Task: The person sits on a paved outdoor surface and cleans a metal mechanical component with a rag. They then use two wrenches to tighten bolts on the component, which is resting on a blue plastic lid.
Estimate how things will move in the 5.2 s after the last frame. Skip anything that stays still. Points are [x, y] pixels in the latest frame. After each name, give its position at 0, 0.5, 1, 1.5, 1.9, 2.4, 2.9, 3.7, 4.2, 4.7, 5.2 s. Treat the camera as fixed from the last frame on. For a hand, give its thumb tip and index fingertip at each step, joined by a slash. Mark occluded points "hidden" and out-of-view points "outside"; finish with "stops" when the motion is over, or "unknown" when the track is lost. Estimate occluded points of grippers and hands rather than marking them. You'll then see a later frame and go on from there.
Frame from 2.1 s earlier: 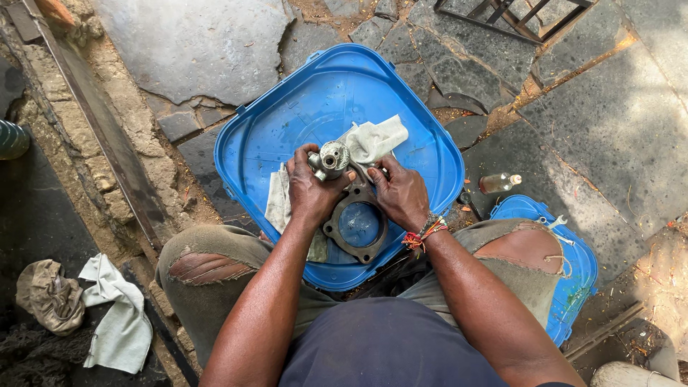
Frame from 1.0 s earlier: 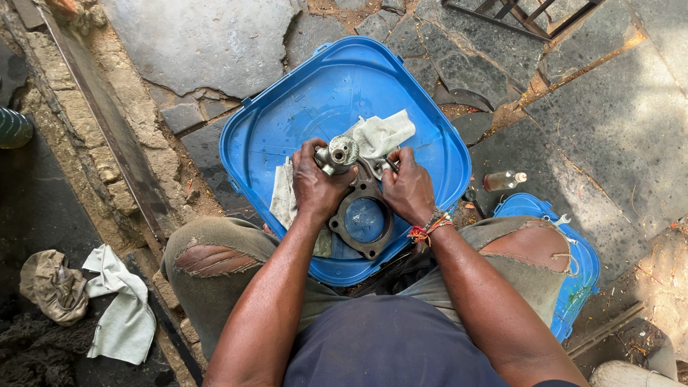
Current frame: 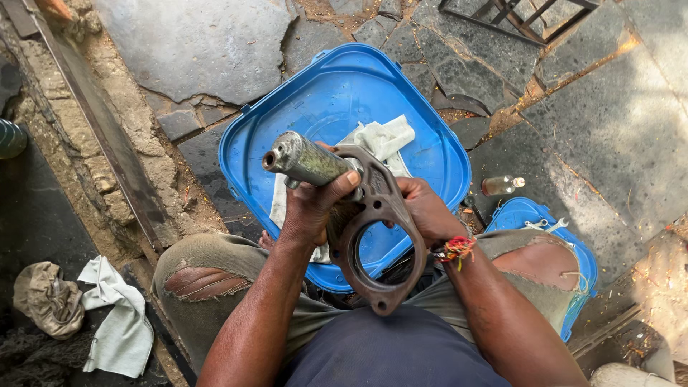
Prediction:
metal cylinder component with flange bracket: [355, 210] [361, 215] [371, 220] [374, 211] [368, 211] [360, 208] [370, 224] [374, 224] [375, 232] [375, 238] [374, 238]
left hand: [352, 179]/[333, 151] [368, 195]/[346, 158] [387, 200]/[358, 154] [341, 155]/[343, 140] [338, 164]/[363, 155] [333, 168]/[357, 161] [328, 186]/[362, 183] [326, 183]/[354, 170] [329, 180]/[368, 167] [337, 191]/[366, 172] [337, 191]/[364, 172]
right hand: [380, 203]/[377, 203] [379, 210]/[373, 192] [421, 192]/[384, 196] [394, 205]/[382, 197] [376, 205]/[372, 179] [380, 205]/[381, 179] [440, 157]/[430, 152] [391, 167]/[391, 159] [408, 216]/[411, 204] [391, 232]/[398, 223] [382, 231]/[400, 226]

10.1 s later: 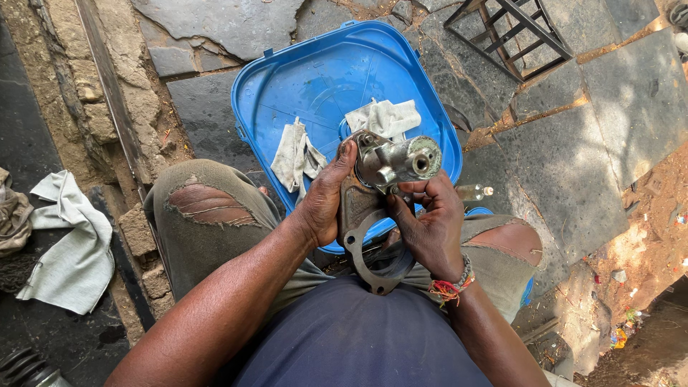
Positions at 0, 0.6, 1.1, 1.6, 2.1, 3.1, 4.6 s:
metal cylinder component with flange bracket: [378, 198] [378, 201] [375, 196] [360, 174] [358, 162] [361, 165] [343, 149]
left hand: [347, 142]/[378, 140] [353, 145]/[376, 140] [350, 147]/[369, 148] [361, 177]/[349, 143] [367, 166]/[346, 123] [364, 169]/[331, 120] [358, 194]/[349, 165]
right hand: [391, 198]/[400, 188] [391, 204]/[399, 190] [383, 195]/[392, 182] [364, 182]/[364, 166] [366, 179]/[361, 158] [363, 189]/[362, 156] [471, 284]/[469, 284]

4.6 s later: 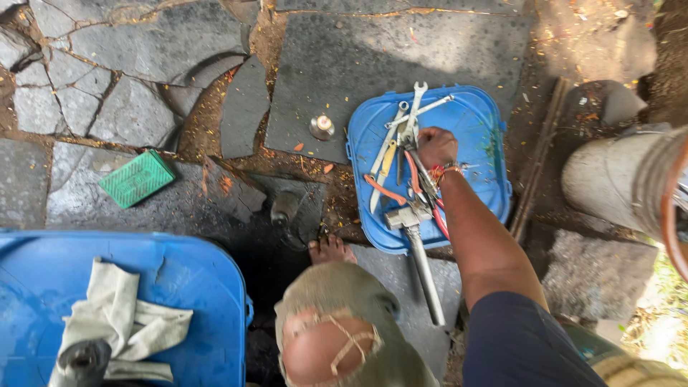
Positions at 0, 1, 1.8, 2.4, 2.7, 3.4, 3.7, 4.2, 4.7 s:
metal cylinder component with flange bracket: [86, 368] [98, 322] [114, 360] [113, 345] [118, 350] [103, 366] [112, 359] [140, 350] [130, 358]
long offset ring wrench: [426, 185] [426, 185] [455, 212] [192, 276] [57, 350] [51, 248] [38, 270] [27, 267] [12, 236]
short open-end wrench: [414, 112] [493, 163] [473, 239] outside outside [38, 351] [38, 350] [61, 336] [62, 340]
left hand: [167, 347]/[134, 321] [328, 224]/[311, 184] [103, 381]/[38, 354] [116, 357]/[34, 350] [123, 360]/[37, 351] [113, 379]/[37, 361] [115, 379]/[26, 376] [30, 346]/outside [53, 251]/[63, 246]
right hand: [421, 134]/[420, 134] [483, 161]/[478, 159] [457, 215]/[461, 218] [297, 305]/[281, 287] [168, 358]/[158, 340] [106, 259]/[112, 259] [105, 276]/[107, 277] [108, 284]/[107, 275] [121, 323]/[105, 284]

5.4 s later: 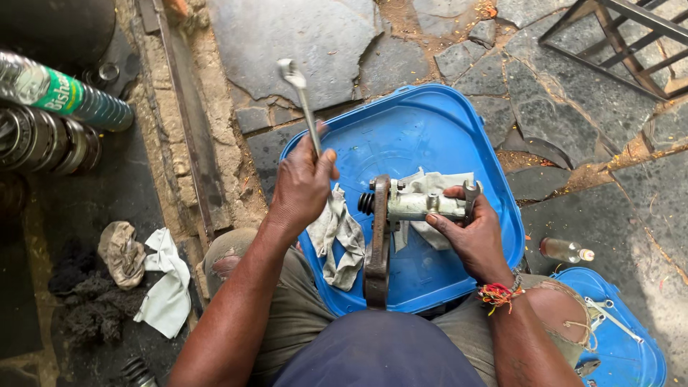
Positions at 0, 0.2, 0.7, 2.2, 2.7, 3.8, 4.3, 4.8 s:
long offset ring wrench: [312, 127] [326, 162] [308, 164] [351, 113] [368, 116] [379, 125] [356, 135] [357, 134]
short open-end wrench: [471, 199] [470, 201] [468, 202] [465, 196] [462, 196] [457, 199] stops
left hand: [326, 156]/[318, 129] [327, 181]/[310, 139] [337, 159]/[340, 162] [364, 143]/[361, 161] [368, 142]/[374, 161] [357, 161]/[388, 170] [366, 186]/[384, 180] [367, 187]/[381, 182]
right hand: [430, 219]/[445, 194] [430, 220]/[445, 196] [429, 220]/[443, 197] [425, 217]/[440, 196] [443, 203]/[436, 193] [433, 201]/[431, 195] [433, 204]/[431, 197] [435, 213]/[433, 200]

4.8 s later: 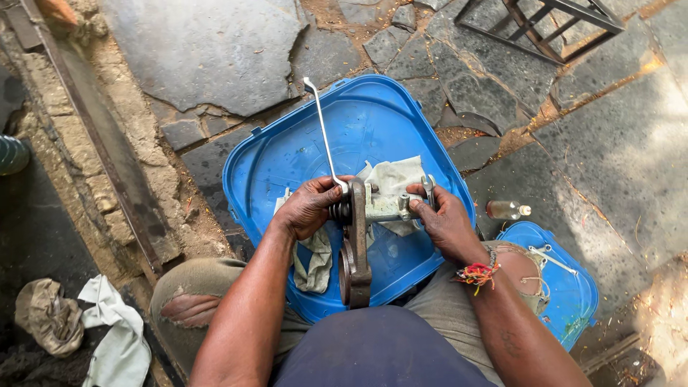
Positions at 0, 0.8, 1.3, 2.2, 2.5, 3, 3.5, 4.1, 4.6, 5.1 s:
metal cylinder component with flange bracket: [367, 224] [366, 235] [379, 231] [381, 228] [376, 229] [366, 225] [367, 224] stops
long offset ring wrench: [325, 134] [329, 138] [347, 133] [345, 133] [338, 136] [333, 134] [317, 136] stops
short open-end wrench: [430, 191] [396, 183] [404, 187] [408, 192] [410, 199] [403, 202] [437, 166] [425, 170] [419, 171] [390, 170]
left hand: [343, 188]/[355, 180] [348, 196]/[357, 187] [364, 190]/[372, 180] [363, 187]/[362, 175] [354, 190]/[342, 161] [381, 223]/[335, 187] [359, 231]/[330, 187] [358, 230]/[338, 189] stops
right hand: [413, 205]/[408, 192] [381, 203]/[378, 194] [396, 197]/[390, 187] [410, 226]/[408, 192] [409, 228]/[404, 201] [401, 226]/[397, 199] [424, 190]/[421, 167] [434, 173]/[419, 160] [418, 167]/[412, 171] [382, 174]/[382, 176]

